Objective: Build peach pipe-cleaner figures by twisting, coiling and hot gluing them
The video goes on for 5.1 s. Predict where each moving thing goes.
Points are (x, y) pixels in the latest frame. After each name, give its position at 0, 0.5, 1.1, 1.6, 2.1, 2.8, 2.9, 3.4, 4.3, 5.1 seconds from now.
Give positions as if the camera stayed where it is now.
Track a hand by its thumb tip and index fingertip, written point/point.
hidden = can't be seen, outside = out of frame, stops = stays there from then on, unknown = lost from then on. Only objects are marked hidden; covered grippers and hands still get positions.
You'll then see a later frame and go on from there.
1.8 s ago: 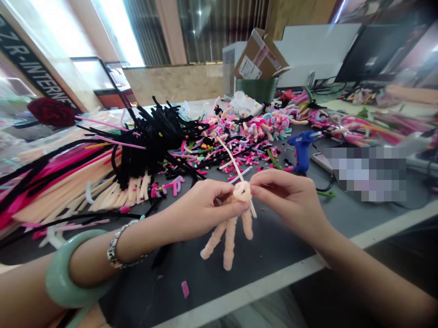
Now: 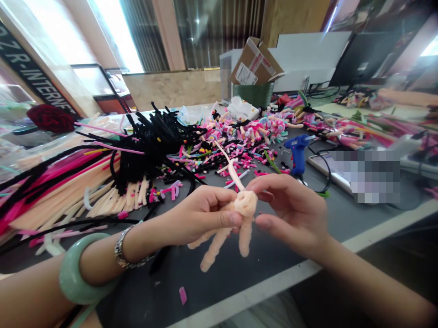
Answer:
left hand: (242, 219)/(238, 221) (248, 223)/(254, 209) (244, 218)/(251, 191) (245, 220)/(250, 186) (245, 217)/(243, 188) (244, 212)/(240, 190) (244, 212)/(241, 191) (244, 212)/(241, 192) (240, 206)/(241, 193) (241, 209)/(240, 196)
right hand: (256, 221)/(255, 195) (265, 213)/(256, 189) (263, 221)/(257, 187) (260, 218)/(252, 188) (258, 208)/(255, 187) (250, 207)/(248, 201) (250, 206)/(247, 201) (250, 206)/(245, 202) (252, 206)/(244, 201) (249, 207)/(243, 205)

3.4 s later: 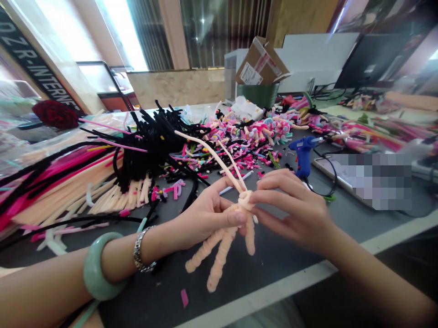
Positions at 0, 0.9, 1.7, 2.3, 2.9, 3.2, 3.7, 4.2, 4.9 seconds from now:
left hand: (249, 215)/(246, 194) (245, 208)/(246, 194) (246, 211)/(244, 197) (246, 209)/(243, 197) (246, 210)/(244, 196) (246, 209)/(244, 196) (246, 209)/(246, 195) (243, 205)/(245, 193) (238, 205)/(247, 204)

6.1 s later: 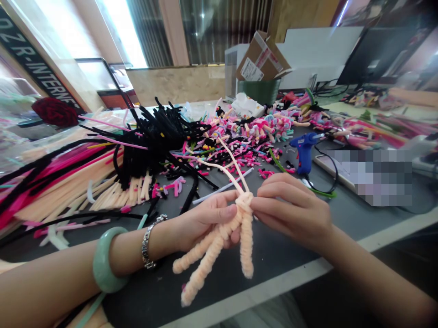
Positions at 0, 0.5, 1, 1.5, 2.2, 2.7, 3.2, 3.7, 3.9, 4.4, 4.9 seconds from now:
peach pipe-cleaner figure: (236, 217) (238, 207) (237, 206) (236, 207) (237, 211) (237, 210) (238, 207) stops
left hand: (237, 206)/(248, 206) (250, 209)/(245, 207) (245, 217)/(243, 217) (246, 220)/(253, 220) (245, 227)/(253, 225) (252, 232)/(253, 222) (245, 218)/(240, 214) (241, 217)/(240, 212) (241, 217)/(239, 213) (240, 217)/(239, 212) (238, 214)/(240, 207)
right hand: (254, 210)/(251, 208) (257, 202)/(254, 199) (256, 201)/(253, 198) (256, 203)/(248, 194) (254, 204)/(250, 201) (257, 204)/(251, 202) (259, 205)/(256, 203) (254, 206)/(254, 202) (254, 207)/(253, 203) (253, 205)/(252, 203) (252, 203)/(251, 199)

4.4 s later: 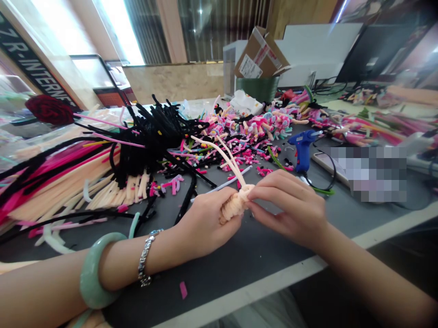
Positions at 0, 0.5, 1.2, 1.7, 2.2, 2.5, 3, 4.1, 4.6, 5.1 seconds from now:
left hand: (238, 214)/(237, 210) (236, 212)/(237, 204) (236, 213)/(237, 207) (237, 214)/(237, 209) (239, 213)/(237, 211) (240, 212)/(235, 212) (238, 214)/(237, 211) (239, 216)/(238, 210) (238, 213)/(238, 207) (238, 205)/(234, 194)
right hand: (251, 202)/(249, 200) (250, 200)/(248, 196) (251, 201)/(247, 200) (253, 202)/(247, 201) (250, 204)/(248, 201) (251, 202)/(250, 201) (252, 198)/(251, 201) (252, 199)/(249, 199) (252, 200)/(249, 197) (251, 199)/(243, 191)

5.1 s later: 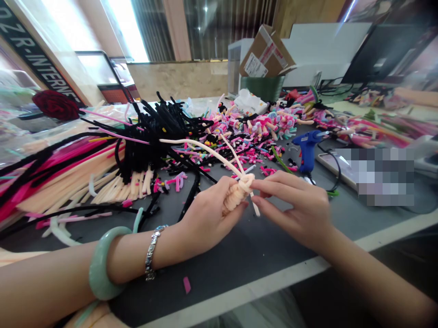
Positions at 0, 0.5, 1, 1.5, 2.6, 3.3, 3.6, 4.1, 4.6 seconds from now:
left hand: (242, 203)/(239, 193) (238, 200)/(239, 191) (239, 202)/(240, 193) (242, 198)/(242, 191) (250, 210)/(249, 199) (247, 206)/(247, 194) (247, 207)/(252, 191) (248, 208)/(250, 195) (248, 200)/(247, 200)
right hand: (256, 198)/(249, 189) (254, 206)/(244, 187) (255, 205)/(245, 191) (256, 200)/(246, 189) (256, 196)/(254, 200) (255, 196)/(250, 190) (254, 197)/(248, 191) (255, 199)/(251, 200) (270, 184)/(266, 183)

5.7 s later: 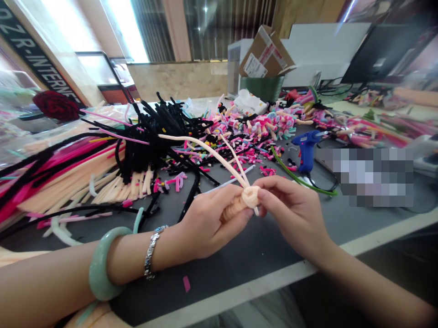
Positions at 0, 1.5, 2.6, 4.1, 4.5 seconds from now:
peach pipe-cleaner figure: (239, 203) (233, 192) (229, 186) (234, 183) (235, 183)
blue hot glue gun: (307, 146) (307, 146) (322, 130) (314, 180) (320, 180)
left hand: (249, 212)/(251, 202) (248, 194)/(236, 199) (239, 192)/(229, 187) (238, 192)/(238, 166) (236, 192)/(238, 167)
right hand: (257, 191)/(252, 195) (306, 151)/(318, 164) (317, 145)/(313, 152) (304, 199)/(296, 190) (305, 199)/(297, 190)

